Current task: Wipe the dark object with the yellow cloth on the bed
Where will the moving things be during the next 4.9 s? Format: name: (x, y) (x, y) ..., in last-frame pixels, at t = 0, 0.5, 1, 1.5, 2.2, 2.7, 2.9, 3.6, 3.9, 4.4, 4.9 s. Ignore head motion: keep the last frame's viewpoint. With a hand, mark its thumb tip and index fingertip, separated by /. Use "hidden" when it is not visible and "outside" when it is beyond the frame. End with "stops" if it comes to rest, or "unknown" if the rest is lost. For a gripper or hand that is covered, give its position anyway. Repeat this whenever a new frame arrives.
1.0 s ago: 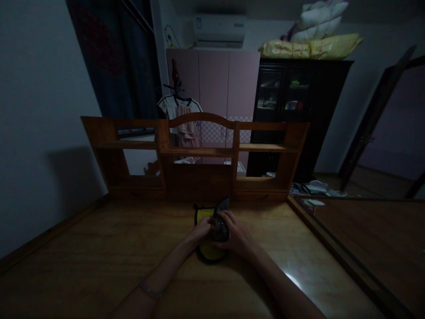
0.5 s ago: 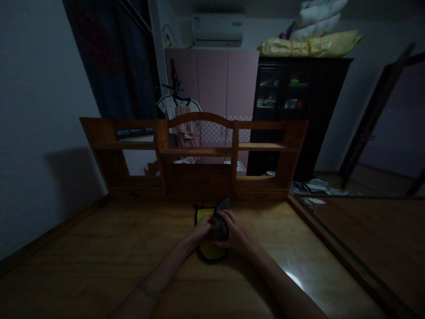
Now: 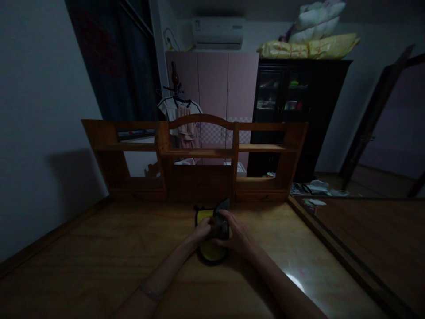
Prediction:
yellow and gray cloth: (211, 240) (209, 237) (209, 242) (208, 237) (210, 225) (212, 226) (213, 226) (214, 237) (214, 234) (214, 235) (212, 239)
dark round glossy object: (221, 228) (226, 221) (223, 225) (227, 221) (220, 227) (223, 227) (225, 226) (228, 222) (225, 225) (225, 225) (228, 221)
left hand: (221, 227)/(223, 223) (216, 213)/(221, 215) (222, 223)/(224, 215) (212, 213)/(219, 215) (219, 226)/(221, 210) (222, 223)/(220, 210) (223, 222)/(222, 212) (219, 220)/(220, 210) (220, 222)/(221, 212) stops
right hand: (217, 242)/(220, 213) (224, 222)/(228, 209) (219, 236)/(221, 212) (221, 230)/(225, 211) (217, 240)/(219, 214) (218, 237)/(222, 212) (218, 237)/(223, 212) (221, 231)/(228, 207) (219, 236)/(224, 210) (218, 236)/(224, 210) (222, 229)/(228, 206)

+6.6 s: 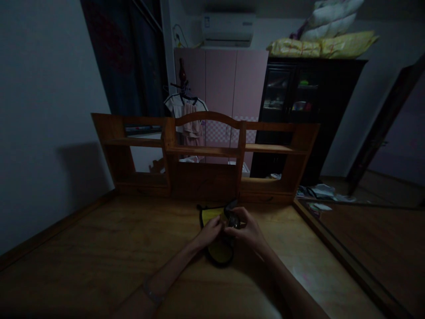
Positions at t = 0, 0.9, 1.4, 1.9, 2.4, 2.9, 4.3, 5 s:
yellow and gray cloth: (218, 240) (215, 238) (214, 238) (214, 239) (214, 242) (213, 241) (210, 243) (209, 247)
dark round glossy object: (235, 222) (228, 217) (229, 217) (230, 221) (232, 224) (230, 225) (223, 218) (225, 223)
left hand: (227, 222)/(231, 220) (220, 214)/(223, 218) (221, 215)/(222, 214) (220, 217)/(218, 227) (222, 220)/(223, 223) (222, 218)/(222, 219) (223, 219)/(224, 216) (226, 227)/(228, 218)
right hand: (227, 230)/(232, 214) (226, 229)/(230, 206) (228, 220)/(229, 211) (235, 210)/(229, 222) (236, 213)/(231, 212) (234, 214)/(230, 214) (223, 229)/(230, 205) (222, 237)/(227, 213)

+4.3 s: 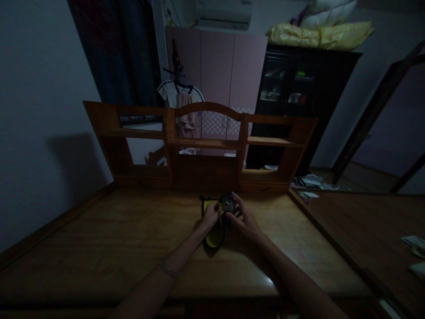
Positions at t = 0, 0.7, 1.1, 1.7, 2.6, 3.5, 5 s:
right hand: (229, 216)/(234, 195) (229, 223)/(232, 202) (230, 220)/(233, 200) (230, 225)/(233, 199) (235, 211)/(234, 197) (228, 224)/(233, 197) (227, 226)/(235, 199)

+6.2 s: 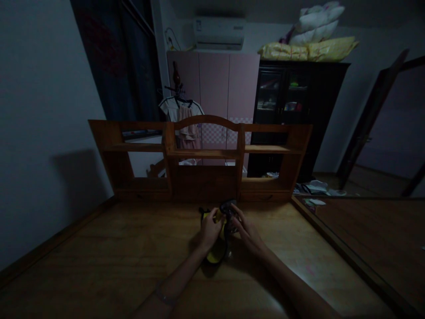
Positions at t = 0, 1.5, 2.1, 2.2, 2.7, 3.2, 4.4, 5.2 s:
left hand: (225, 215)/(223, 211) (227, 218)/(228, 211) (227, 218)/(228, 211) (227, 219)/(228, 213) (227, 218)/(228, 213) (226, 220)/(228, 213) (229, 221)/(228, 215) (229, 223)/(227, 218)
right hand: (235, 220)/(233, 206) (236, 223)/(234, 210) (235, 223)/(233, 210) (235, 224)/(233, 210) (234, 223)/(233, 210) (230, 228)/(232, 211) (235, 220)/(233, 213) (237, 217)/(234, 215)

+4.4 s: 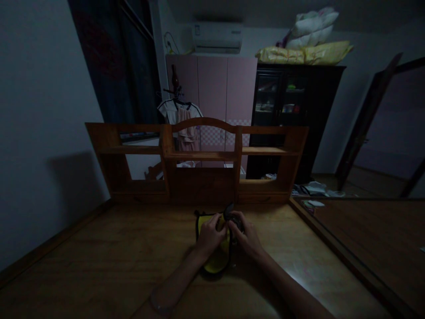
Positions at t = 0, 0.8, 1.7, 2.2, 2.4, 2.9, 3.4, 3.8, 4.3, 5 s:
yellow and gray cloth: (218, 246) (220, 245) (220, 245) (220, 245) (219, 244) (221, 244) (221, 240) (224, 240) (223, 239) (221, 233)
left hand: (226, 224)/(225, 218) (226, 226)/(224, 220) (227, 227)/(226, 222) (226, 226)/(226, 219) (226, 225)/(229, 219) (230, 227)/(232, 214) (230, 230)/(230, 211) (232, 227)/(231, 211) (234, 230)/(232, 218) (230, 228)/(227, 212)
right hand: (231, 223)/(230, 216) (234, 220)/(231, 217) (236, 219)/(232, 219) (237, 219)/(232, 219) (235, 220)/(232, 218) (234, 222)/(231, 217) (241, 215)/(234, 214) (237, 221)/(235, 209) (232, 226)/(232, 211) (234, 225)/(237, 207)

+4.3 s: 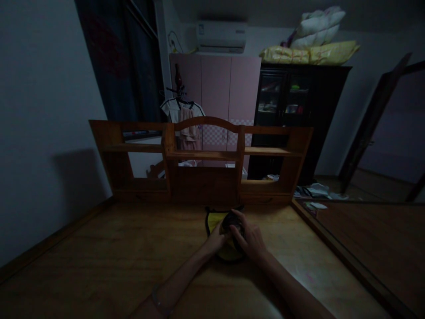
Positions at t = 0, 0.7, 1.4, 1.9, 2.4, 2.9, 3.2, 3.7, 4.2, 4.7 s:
yellow and gray cloth: (224, 239) (222, 234) (224, 220) (224, 220) (224, 230) (229, 228) (230, 225) (228, 223) (228, 223) (232, 221)
dark round glossy object: (232, 225) (235, 225) (232, 229) (234, 228) (236, 226) (239, 224) (242, 223) (238, 224) (239, 224) (244, 225)
left hand: (236, 231)/(234, 218) (232, 229)/(229, 212) (238, 238)/(229, 211) (235, 228)/(228, 211) (221, 215)/(230, 213) (231, 223)/(233, 212) (231, 222)/(233, 212) (231, 224)/(230, 214) (228, 224)/(227, 217) (233, 224)/(233, 210)
right hand: (234, 227)/(234, 211) (236, 226)/(240, 208) (228, 239)/(233, 219) (232, 227)/(234, 220) (245, 214)/(239, 218) unknown

